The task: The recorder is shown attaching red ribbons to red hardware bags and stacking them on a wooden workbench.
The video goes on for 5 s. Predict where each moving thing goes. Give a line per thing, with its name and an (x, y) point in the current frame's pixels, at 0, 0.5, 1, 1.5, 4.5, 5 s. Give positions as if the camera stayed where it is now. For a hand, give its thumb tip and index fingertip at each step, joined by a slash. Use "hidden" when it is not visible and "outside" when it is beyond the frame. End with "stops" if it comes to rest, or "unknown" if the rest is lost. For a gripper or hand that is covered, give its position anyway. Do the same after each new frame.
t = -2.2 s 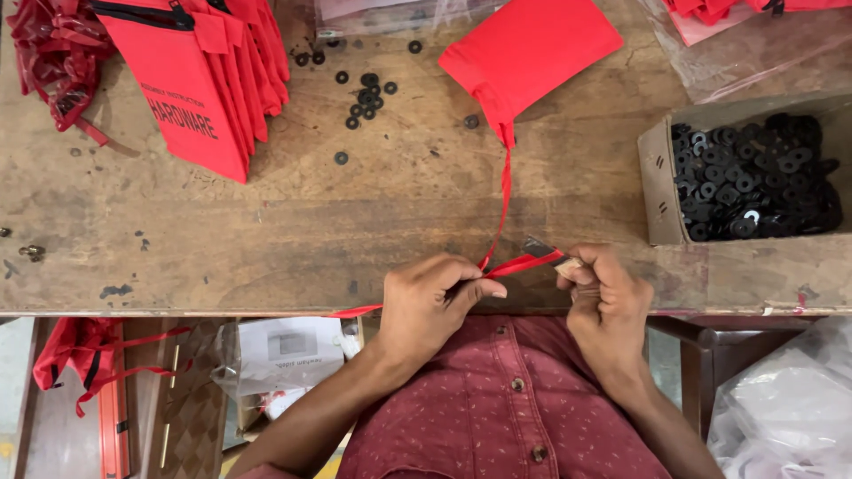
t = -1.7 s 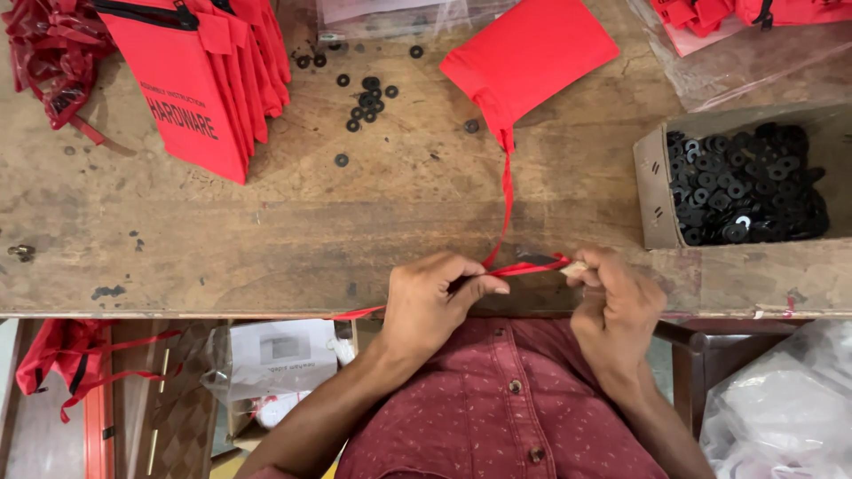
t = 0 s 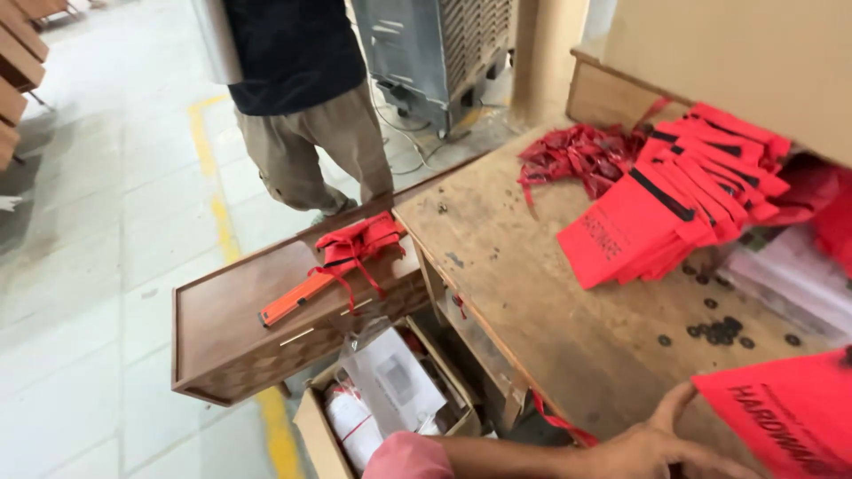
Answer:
red hardware bag: (788, 415) (790, 462) (734, 433) (703, 416) (355, 238) (366, 255)
long red ribbon: (562, 422) (556, 435) (558, 444) (547, 447) hidden hidden
left hand: outside outside outside outside/(729, 452) (365, 249)/(358, 247) (364, 254)/(364, 246)

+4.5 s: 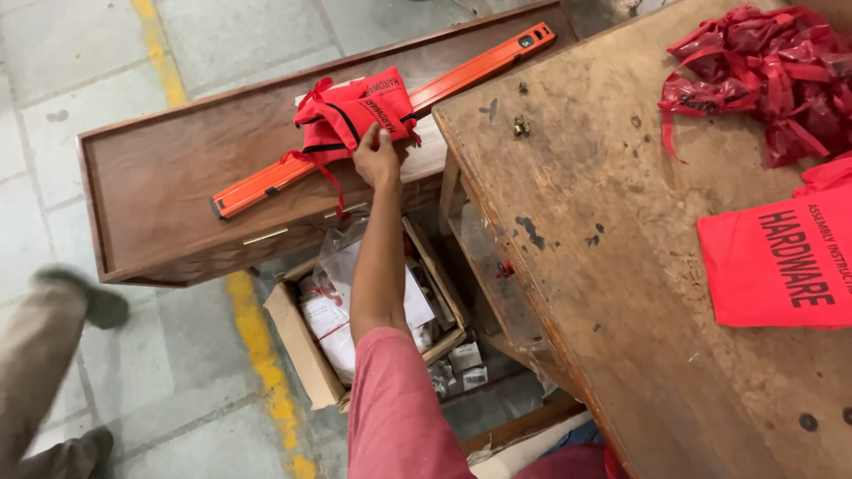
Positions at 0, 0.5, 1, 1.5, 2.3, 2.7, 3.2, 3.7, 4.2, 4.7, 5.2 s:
red hardware bag: (371, 110) (386, 140) (393, 151) stops
left hand: (385, 131)/(374, 124) (382, 138)/(384, 125) (449, 183)/(448, 167) outside outside outside outside outside outside outside outside

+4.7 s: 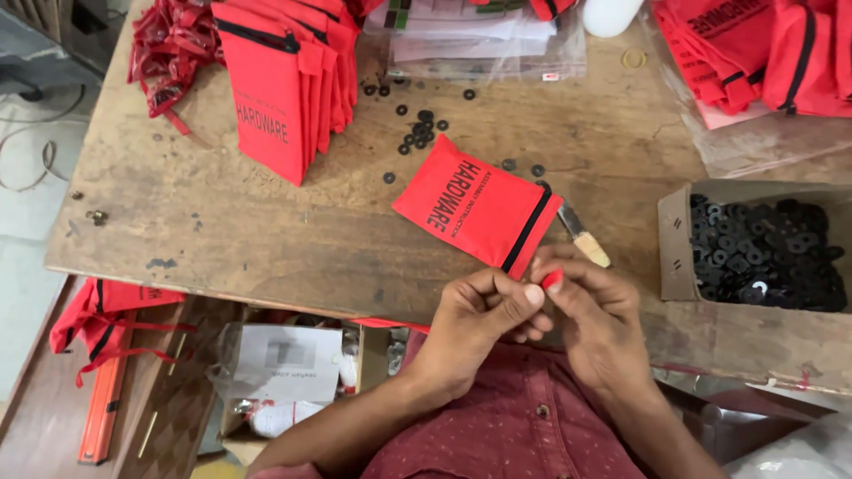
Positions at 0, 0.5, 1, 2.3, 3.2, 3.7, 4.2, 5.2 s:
long red ribbon: (549, 281) (516, 315) (518, 311) (515, 340) (517, 275) (513, 279) (506, 307) (506, 305)
left hand: (529, 294)/(534, 300) (540, 293)/(546, 275) (528, 287)/(519, 298) (520, 322)/(501, 324) (504, 290)/(510, 263) (509, 279)/(512, 264) (511, 282)/(513, 265) (508, 288)/(508, 268)
right hand: (557, 282)/(545, 281) (550, 292)/(537, 281) (540, 304)/(542, 285) (530, 333)/(532, 319) (542, 257)/(532, 254) (543, 266)/(534, 257) (529, 296)/(528, 279) (519, 300)/(540, 247)

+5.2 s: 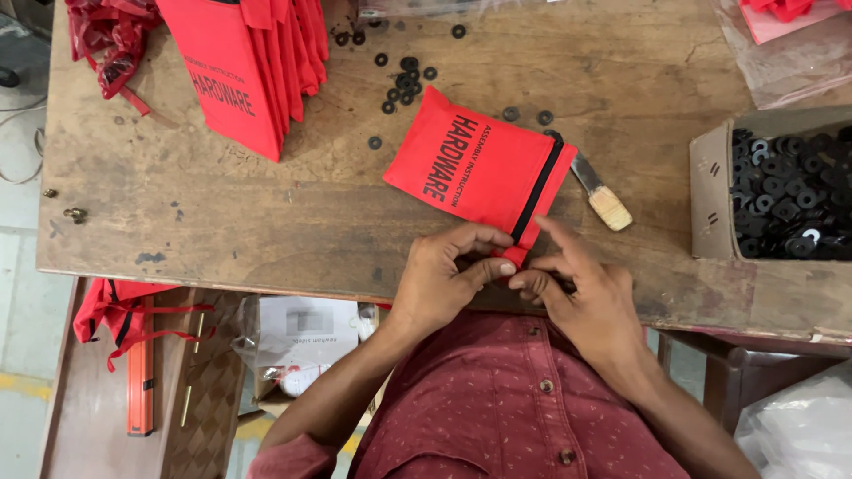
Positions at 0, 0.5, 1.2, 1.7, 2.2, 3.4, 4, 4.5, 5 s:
red hardware bag: (479, 164) (479, 164) (469, 157) (462, 158) (507, 278) (522, 199) (496, 217) (483, 216) (514, 222)
long red ribbon: (514, 266) (503, 248) (520, 284) (521, 219) (507, 247) (525, 267) (563, 263) (557, 266) (571, 287)
left hand: (508, 262)/(507, 240) (502, 260)/(499, 253) (513, 277)/(527, 270) (481, 255)/(505, 248) (469, 249)/(509, 219) (499, 307)/(517, 305) (529, 282)/(555, 266) (532, 301)/(529, 276) (538, 307)/(564, 278)
right hand: (522, 274)/(543, 213) (517, 277)/(507, 243) (521, 241)/(518, 217) (551, 215)/(549, 208) (542, 302)/(515, 273) (541, 235)/(514, 233) (555, 281)/(595, 239) (611, 251)/(625, 232) (612, 303)/(583, 299)

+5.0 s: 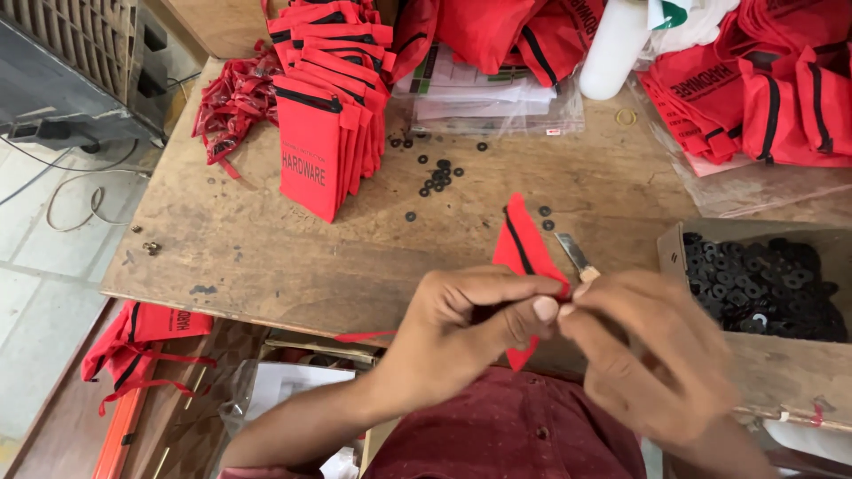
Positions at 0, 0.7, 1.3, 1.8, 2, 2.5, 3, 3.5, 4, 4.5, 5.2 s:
red hardware bag: (524, 263) (526, 268) (534, 267) (533, 266) (533, 262) (533, 262) (521, 269) (563, 128) (547, 160) stops
wooden-handled knife: (580, 262) (580, 262) (580, 262) (580, 262) (580, 262) (580, 262) (580, 262) (580, 262) (572, 253) (580, 309) (576, 359)
long red ribbon: (563, 298) (555, 287) (542, 294) (552, 294) (555, 289) (579, 308) (560, 315) (531, 256) (524, 300) (514, 321) (548, 351)
left hand: (541, 307)/(558, 292) (537, 312)/(548, 286) (535, 297)/(543, 283) (532, 294)/(540, 293) (530, 285)/(544, 288) (549, 303)/(567, 301) (540, 289)/(548, 289) (490, 307)/(501, 275) (498, 347)/(510, 327) (523, 369)/(539, 356) (544, 397)/(546, 294)
right hand: (592, 317)/(570, 303) (566, 288)/(559, 264) (551, 294)/(534, 281) (563, 306)/(575, 281) (564, 303)/(580, 282) (601, 304)/(602, 302) (590, 351)/(588, 344) (591, 140)/(622, 140) (579, 276)/(604, 267) (599, 345)/(603, 325) (572, 384)/(573, 363)

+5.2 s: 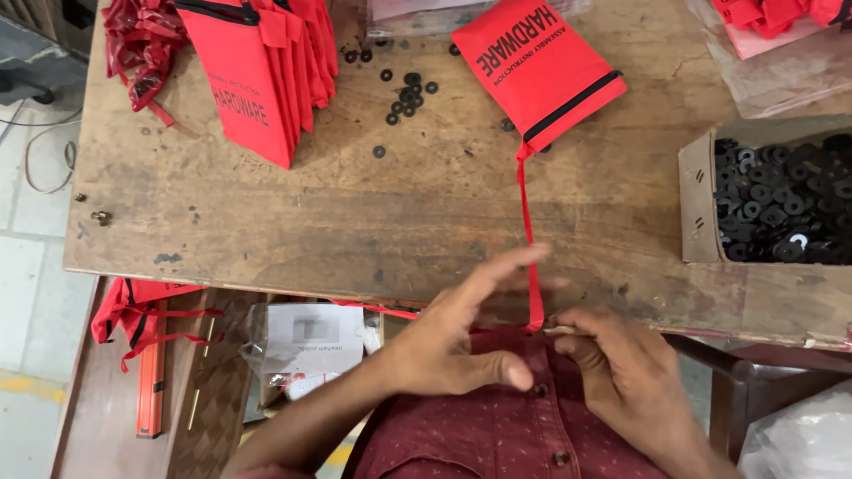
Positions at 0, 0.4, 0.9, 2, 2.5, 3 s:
wooden-handled knife: (559, 330) (559, 322) (570, 304) (566, 269) (745, 302) (596, 184)
long red ribbon: (535, 303) (537, 283) (537, 277) (536, 269) (518, 245) (488, 257)
left hand: (520, 379)/(528, 247) (480, 306)/(532, 238) (502, 257)/(508, 256) (518, 284)/(488, 280) (501, 271)/(489, 263) (490, 282)/(480, 212)
right hand: (562, 337)/(563, 317) (577, 317)/(576, 306) (580, 303)/(577, 292) (584, 280)/(578, 269) (696, 304)/(694, 296) (563, 244)/(576, 200)

